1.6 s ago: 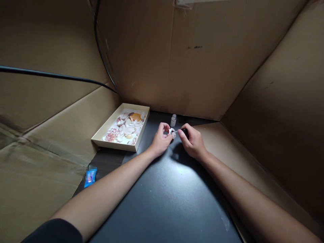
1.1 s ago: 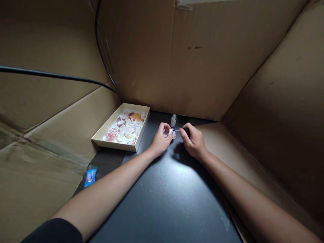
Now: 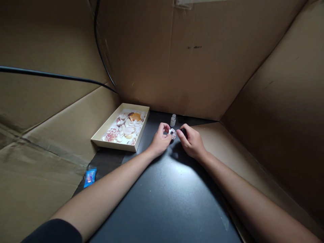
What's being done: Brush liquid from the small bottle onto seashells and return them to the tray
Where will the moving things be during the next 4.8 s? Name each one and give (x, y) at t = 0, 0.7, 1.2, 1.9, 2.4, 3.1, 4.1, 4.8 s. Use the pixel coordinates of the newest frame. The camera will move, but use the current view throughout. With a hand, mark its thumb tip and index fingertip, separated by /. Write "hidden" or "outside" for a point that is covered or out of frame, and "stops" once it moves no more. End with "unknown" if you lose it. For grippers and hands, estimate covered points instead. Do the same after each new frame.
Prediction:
left hand: (173, 134)/(170, 130) (172, 135)/(169, 130) (172, 134)/(169, 130) (171, 134)/(168, 130) (172, 134)/(168, 129) (176, 147)/(180, 143) (169, 125)/(174, 125) (171, 127)/(174, 127)
right hand: (178, 130)/(181, 135) (180, 128)/(183, 135) (182, 127)/(186, 135) (181, 128)/(185, 135) (179, 129)/(183, 136) (186, 124)/(189, 134) (179, 131)/(181, 135) (176, 133)/(179, 137)

